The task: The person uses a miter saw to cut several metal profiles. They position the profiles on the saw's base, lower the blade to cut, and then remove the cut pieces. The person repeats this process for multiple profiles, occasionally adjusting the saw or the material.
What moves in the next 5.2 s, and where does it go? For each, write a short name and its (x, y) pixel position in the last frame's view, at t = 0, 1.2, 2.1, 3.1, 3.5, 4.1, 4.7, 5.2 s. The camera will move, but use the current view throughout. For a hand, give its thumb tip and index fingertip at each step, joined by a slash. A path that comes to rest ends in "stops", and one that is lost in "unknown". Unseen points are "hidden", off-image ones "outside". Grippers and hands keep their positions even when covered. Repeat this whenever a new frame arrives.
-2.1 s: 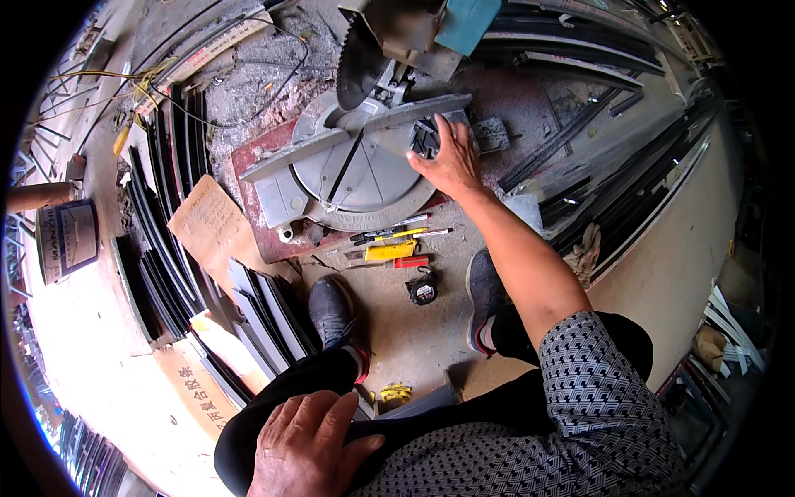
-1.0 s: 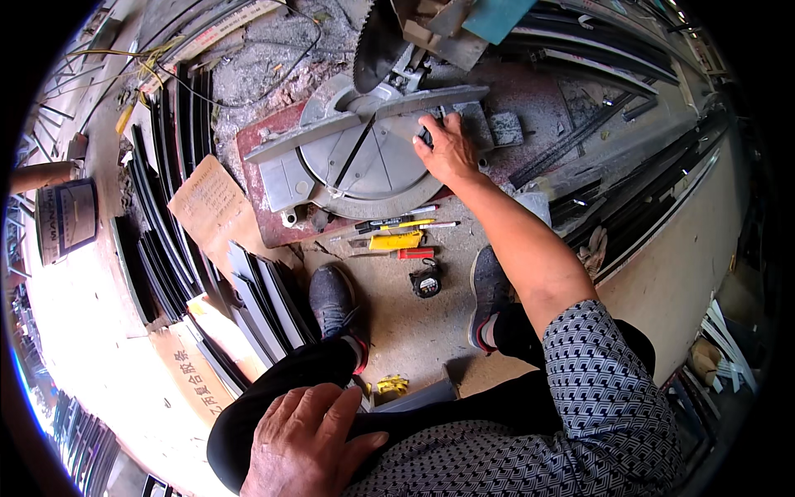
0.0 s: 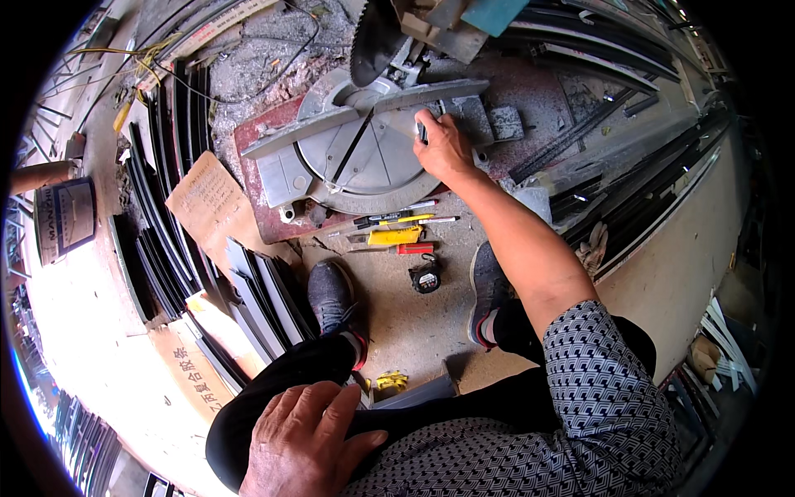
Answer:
bunch of small black profile offcuts: (422, 130) outside hidden hidden hidden hidden hidden hidden
left hand: (375, 434)/(359, 391) (369, 431)/(353, 395) (374, 431)/(358, 399) (364, 402)/(345, 373) (378, 412)/(355, 383) (351, 417)/(329, 388) (165, 399)/(194, 360) (316, 290)/(312, 285)
right hand: (418, 140)/(418, 119) outside (537, 279)/(533, 276) (644, 335)/(632, 302) (690, 353)/(705, 330) (571, 401)/(576, 397) (627, 348)/(624, 328) (641, 353)/(633, 331)

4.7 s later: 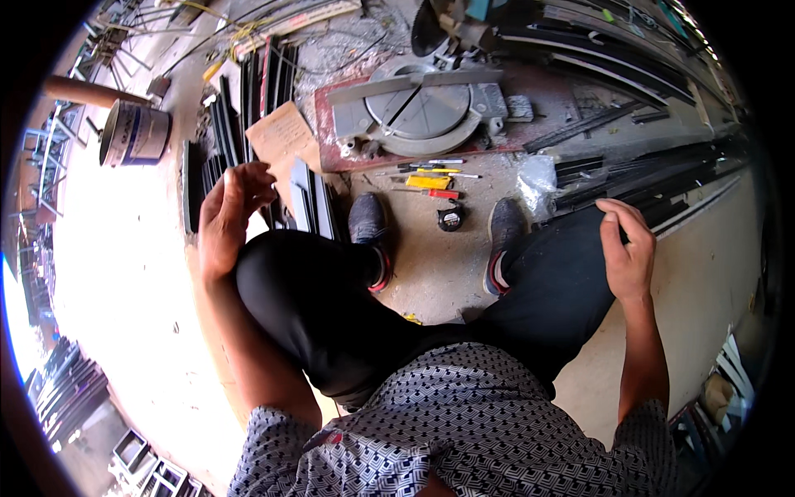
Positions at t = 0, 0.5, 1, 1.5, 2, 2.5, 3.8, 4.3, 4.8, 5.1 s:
left hand: (231, 170)/(264, 167) (353, 220)/(349, 224) (373, 213)/(379, 216) (351, 203)/(352, 200) (362, 207)/(362, 207) (361, 221)/(362, 216) (349, 221)/(355, 218) (306, 224)/(337, 218) (348, 203)/(340, 183) (404, 198)/(392, 181)
right hand: (611, 215)/(605, 202) (629, 229)/(618, 214) (629, 228)/(616, 215) (625, 226)/(612, 213) (623, 223)/(611, 211) (614, 216)/(602, 205) (603, 215)/(595, 202) (593, 215)/(586, 201) (457, 271)/(458, 259) (392, 267)/(385, 255)

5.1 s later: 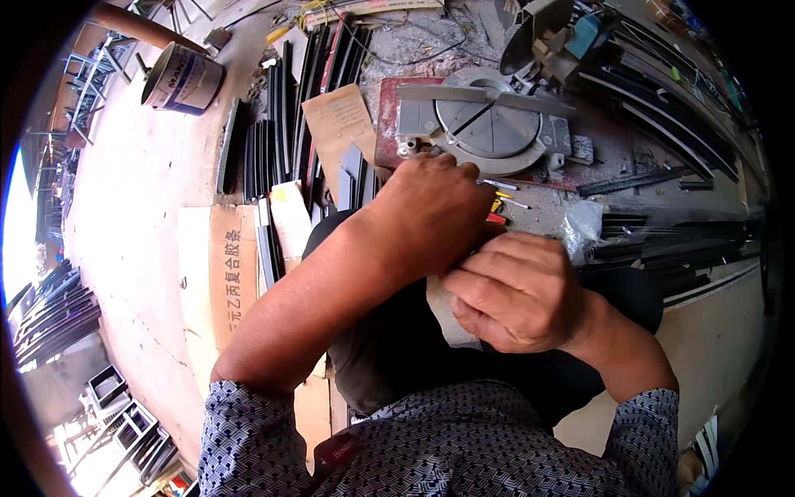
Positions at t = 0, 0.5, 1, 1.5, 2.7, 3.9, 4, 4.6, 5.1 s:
left hand: (478, 223)/(469, 202) (484, 256)/(503, 235) (490, 259)/(508, 243) (466, 258)/(466, 242) (480, 203)/(493, 173) (508, 248)/(517, 220) (486, 272)/(516, 240) (502, 276)/(524, 246) (501, 280)/(524, 248)
right hand: (458, 296)/(458, 284) (458, 215)/(451, 180) (449, 225)/(451, 199) (632, 344)/(538, 293) (508, 223)/(516, 171) (457, 283)/(442, 265) (453, 294)/(435, 273) (464, 298)/(445, 280) (462, 303)/(444, 283)

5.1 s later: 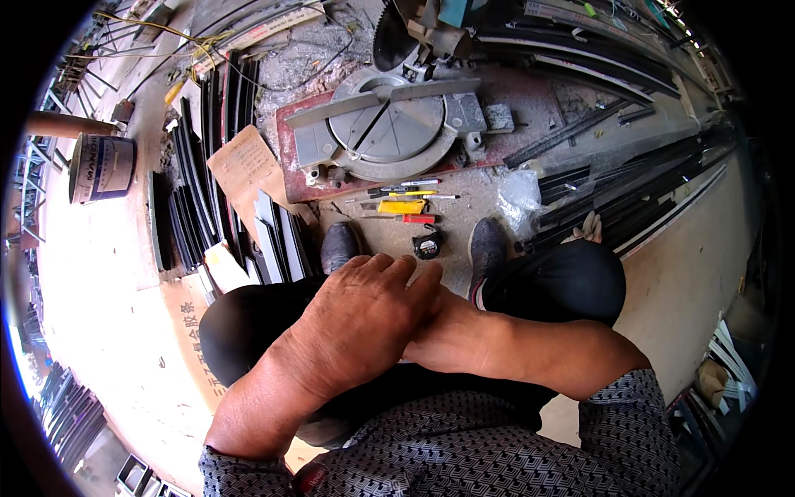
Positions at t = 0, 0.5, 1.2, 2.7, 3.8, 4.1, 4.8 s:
small grey metal scraps: hidden hidden hidden (549, 126) (485, 95) stops
left hand: (414, 314)/(432, 273) (415, 313)/(433, 268) (340, 262)/(334, 215) unknown
right hand: (392, 337)/(368, 321) (382, 328)/(358, 316) (430, 262)/(438, 249) (545, 128)/(554, 127) (483, 102)/(486, 99) stops

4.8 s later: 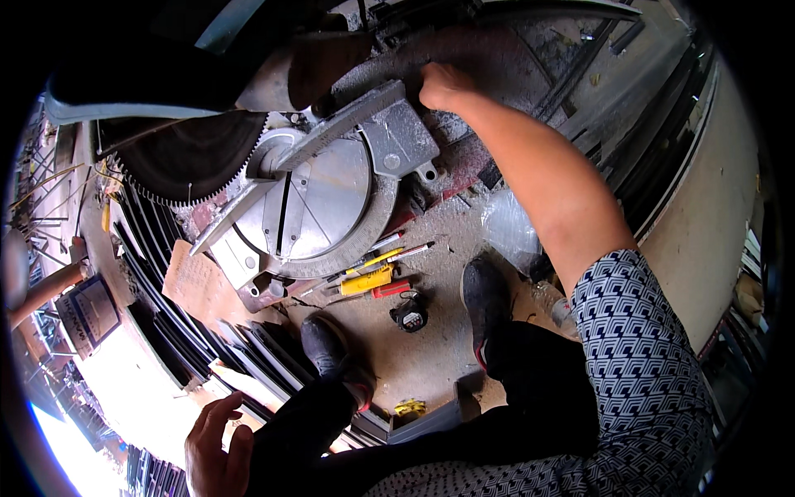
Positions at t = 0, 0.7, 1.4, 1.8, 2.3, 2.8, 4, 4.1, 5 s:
small grey metal scraps: (424, 75) (476, 78) (520, 93) hidden hidden hidden hidden hidden hidden
short black metal profile with white printed film: hidden hidden hidden hidden hidden (256, 429) (254, 428) (242, 410) (253, 414)
left hand: (245, 426)/(238, 397) (251, 438)/(240, 408) (268, 457)/(250, 421) (268, 479)/(248, 449) (188, 481)/(197, 445) (286, 396)/(287, 392) (288, 420)/(283, 426) (275, 410)/(267, 416) (294, 416)/(286, 422)
right hand: (434, 91)/(426, 82) (472, 61)/(477, 64) (516, 73)/(512, 77) outside (559, 271)/(555, 269) (651, 288)/(641, 285) (704, 288)/(686, 285) (700, 311)/(682, 309) (679, 334)/(659, 331)

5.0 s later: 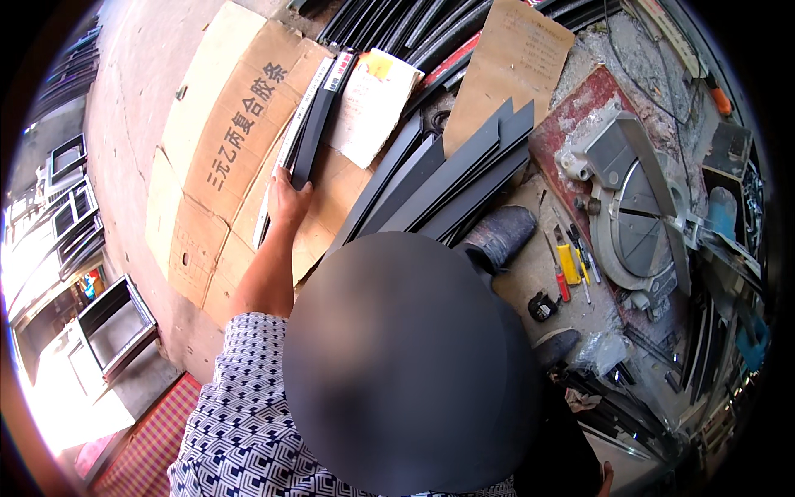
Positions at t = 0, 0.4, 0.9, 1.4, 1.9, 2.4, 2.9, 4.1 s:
short black metal profile with white printed film: (312, 137) (339, 132) (448, 105) (585, 168) (613, 193) (631, 182) (625, 169) (632, 172)
left hand: (309, 184)/(289, 174) (328, 178)/(310, 165) (392, 161)/(391, 168) (450, 157)/(472, 137) (486, 163)/(506, 149) (553, 145)/(547, 133) (567, 138)/(580, 111) (596, 131)/(590, 104)
right hand: (615, 470)/(603, 463) (617, 465)/(610, 458) (616, 451)/(615, 442) (616, 444)/(610, 438) stops

